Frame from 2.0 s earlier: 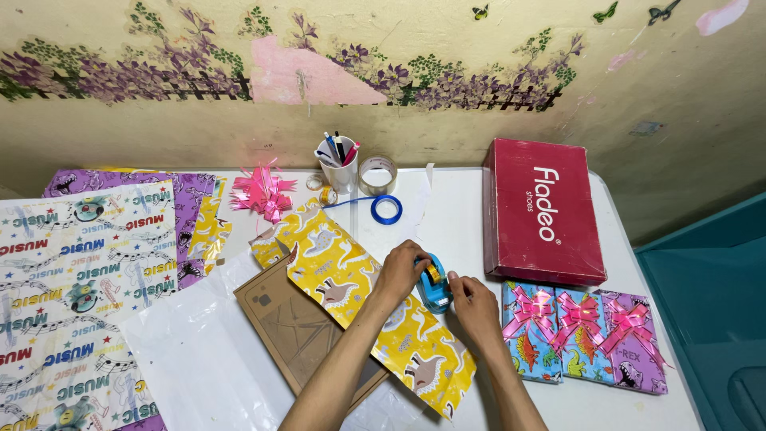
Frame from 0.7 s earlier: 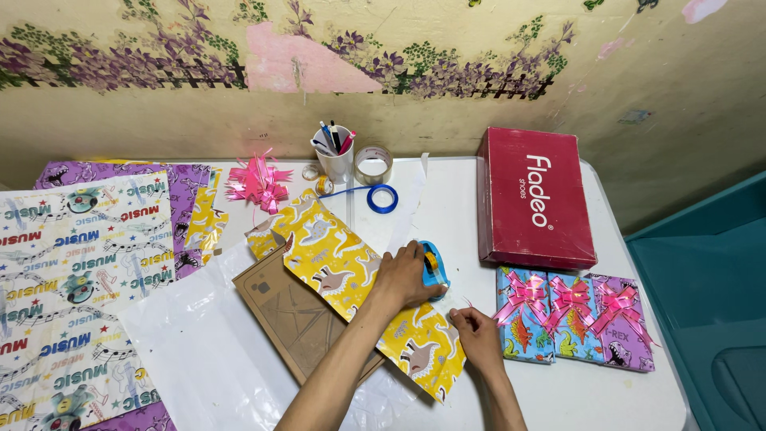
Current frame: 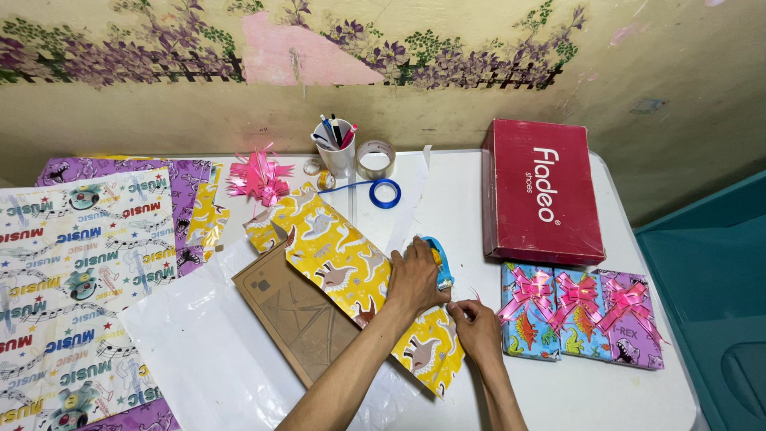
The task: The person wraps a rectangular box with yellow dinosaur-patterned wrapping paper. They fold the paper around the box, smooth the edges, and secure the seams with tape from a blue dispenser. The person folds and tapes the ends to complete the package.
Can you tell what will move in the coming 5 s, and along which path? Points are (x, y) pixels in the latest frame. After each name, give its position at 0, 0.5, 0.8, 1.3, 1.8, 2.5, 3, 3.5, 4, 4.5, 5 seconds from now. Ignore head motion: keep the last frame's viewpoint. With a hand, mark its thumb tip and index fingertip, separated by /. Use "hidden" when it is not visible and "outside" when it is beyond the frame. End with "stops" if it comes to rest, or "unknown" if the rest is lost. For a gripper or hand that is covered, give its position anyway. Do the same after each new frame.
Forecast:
yellow dinosaur wrapping paper: (353, 275) (353, 275) (353, 275) (353, 275) (353, 275) (353, 275) (353, 275) (353, 275) (353, 275) (356, 275) (328, 294)
brown cardboard box: (305, 316) (305, 316) (305, 316) (305, 316) (305, 316) (305, 316) (305, 316) (305, 316) (305, 316) (324, 329) (312, 346)
piece of clear tape: (446, 302) hidden hidden hidden hidden hidden (452, 315) (471, 308) (430, 328) hidden hidden
left hand: (444, 296)/(421, 243) (442, 298)/(421, 243) (442, 296)/(422, 243) (453, 299)/(438, 266) (449, 290)/(436, 251) (449, 294)/(437, 249) (435, 302)/(436, 252) (448, 263)/(447, 262) (420, 314)/(419, 305) (283, 303)/(276, 291) (248, 292)/(236, 276)
right hand: (450, 304)/(455, 305) (448, 305)/(454, 307) (449, 305)/(455, 310) (453, 306)/(460, 316) (451, 312)/(460, 321) (452, 316)/(463, 324) (458, 325)/(463, 330) (490, 331)/(489, 328) (442, 346)/(445, 343) (351, 354)/(349, 320) (301, 380)/(302, 350)

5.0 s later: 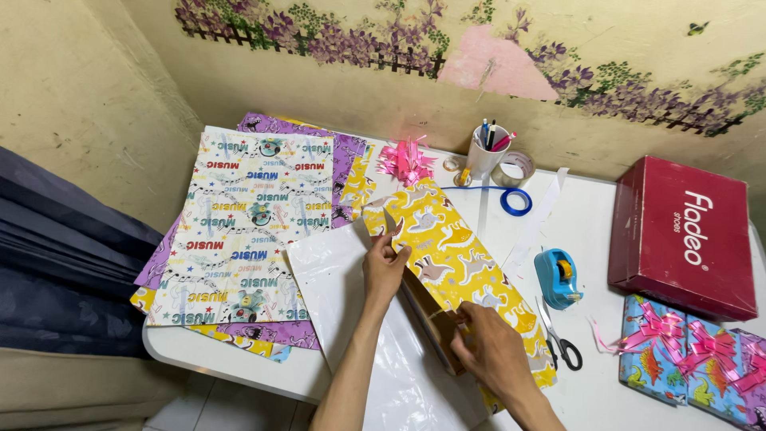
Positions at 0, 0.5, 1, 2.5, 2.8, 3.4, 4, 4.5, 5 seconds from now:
yellow dinosaur wrapping paper: (452, 275) (438, 287) (451, 258) (434, 243) stops
left hand: (409, 249)/(397, 234) (379, 254)/(365, 235) (384, 259)/(365, 244) (420, 285)/(438, 280) (443, 302)/(443, 281) (439, 301)/(436, 294) (433, 291)/(429, 288) stops
right hand: (458, 334)/(466, 308) (435, 327)/(472, 288) (458, 309)/(472, 273) (464, 305)/(465, 291) (452, 307)/(456, 299) (452, 297)/(459, 291) (455, 293)/(459, 286) stops

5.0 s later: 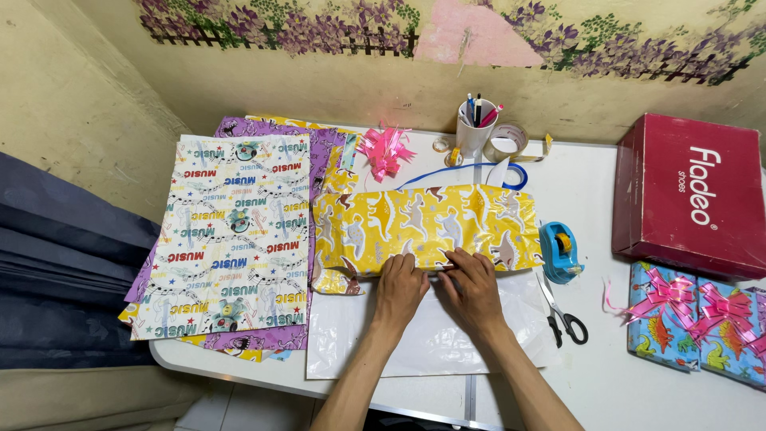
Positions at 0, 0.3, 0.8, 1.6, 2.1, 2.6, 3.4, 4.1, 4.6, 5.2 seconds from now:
yellow dinosaur wrapping paper: (427, 232) (429, 232) (431, 230) (429, 227) (435, 232) (439, 244) (453, 259) (420, 279) (434, 274) (457, 279)
left hand: (425, 276)/(417, 277) (427, 275)/(418, 274) (414, 269)/(403, 255) (419, 267)/(420, 239) (397, 272)/(421, 245) (438, 256)/(430, 230) (443, 274)/(425, 233) (396, 315)/(353, 289) (376, 300)/(328, 296) (329, 272)/(330, 278)
right hand: (444, 276)/(448, 273) (444, 274)/(447, 270) (444, 270)/(457, 271) (442, 269)/(448, 256) (461, 284)/(470, 257) (450, 241)/(462, 204) (479, 249)/(495, 231) (434, 321)/(448, 270) (456, 289)/(470, 258) (496, 271)/(498, 262)

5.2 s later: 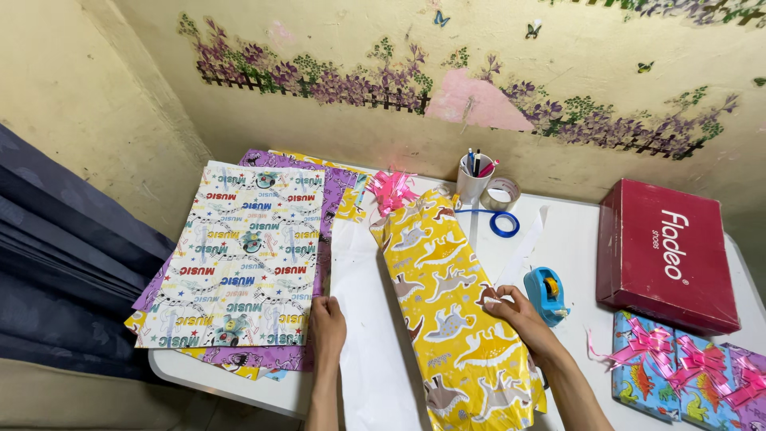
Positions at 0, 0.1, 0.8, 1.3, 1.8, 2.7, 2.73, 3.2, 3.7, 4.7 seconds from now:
yellow dinosaur wrapping paper: (452, 311) (449, 311) (429, 322) (442, 321) (441, 327) (444, 317) (444, 317) (444, 317) (452, 322) (462, 318)
left hand: (332, 295)/(331, 302) (337, 286)/(336, 292) (418, 275)/(411, 280) (394, 263)/(392, 265) (404, 245)/(387, 222) (422, 231)/(408, 219) (423, 231)/(409, 218) (416, 301)/(379, 289) (433, 307)/(403, 285) (466, 308)/(450, 268)
right hand: (489, 305)/(491, 298) (487, 311)/(489, 305) (446, 351)/(447, 352) (415, 424)/(416, 400) (478, 403)/(485, 408) (468, 362)/(503, 324) (464, 357)/(501, 314) (461, 337)/(492, 305) (471, 334)/(487, 309) (488, 329)/(503, 300)

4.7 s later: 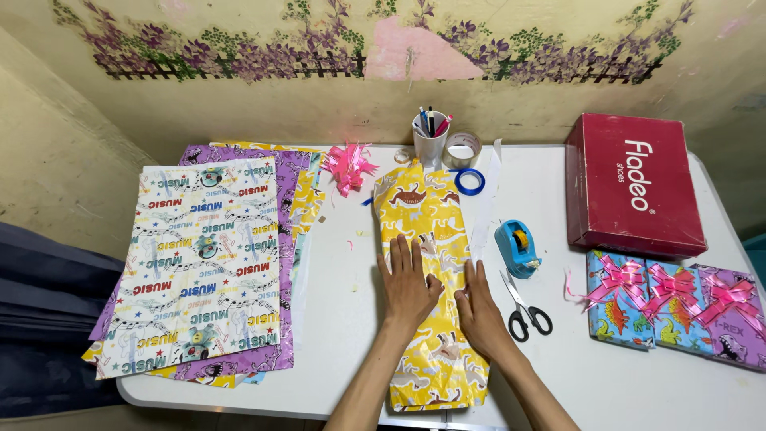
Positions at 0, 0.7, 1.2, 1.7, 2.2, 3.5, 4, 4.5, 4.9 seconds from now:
yellow dinosaur wrapping paper: (431, 287) (426, 270) (427, 270) (429, 275) stops
left hand: (433, 277)/(412, 239) (439, 259)/(423, 224) (438, 261)/(421, 226) (438, 259)/(422, 224) (394, 273)/(364, 249) (405, 286)/(380, 266) (411, 287)/(393, 259) (415, 288)/(397, 261) (420, 288)/(404, 262)
right hand: (457, 294)/(469, 261) (461, 259)/(461, 246) (451, 229)/(461, 216) (476, 331)/(478, 308) (469, 284)/(472, 269) (430, 279)/(443, 280) (436, 273)/(442, 282) (431, 279)/(441, 282) (433, 273)/(471, 234)

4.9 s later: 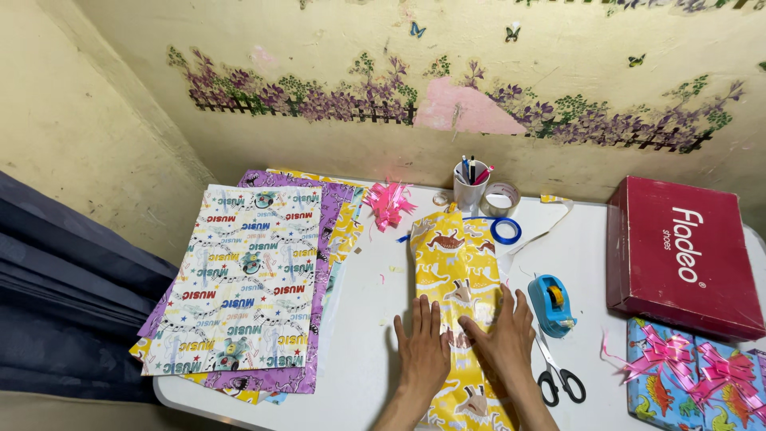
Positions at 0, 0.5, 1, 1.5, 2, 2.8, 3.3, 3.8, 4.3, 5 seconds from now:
yellow dinosaur wrapping paper: (458, 323) (458, 315) (456, 315) (460, 316) (463, 333) (465, 335) (457, 317) (460, 307) (459, 310) (464, 319)
left hand: (447, 332)/(434, 303) (455, 284)/(456, 256) (457, 255)/(450, 248) (460, 283)/(449, 256) (503, 423)/(486, 377) (457, 324)/(450, 294) (439, 311)/(420, 286) (465, 266)/(459, 241) (468, 253)/(461, 240) (459, 293)/(456, 261)
right hand: (462, 318)/(505, 285) (465, 310)/(492, 284) (466, 311)/(494, 285) (468, 309)/(495, 282) (472, 313)/(497, 287) (471, 317)/(501, 288) (468, 311)/(496, 282) (471, 313)/(497, 283) (469, 312)/(498, 285) (485, 301)/(494, 276)

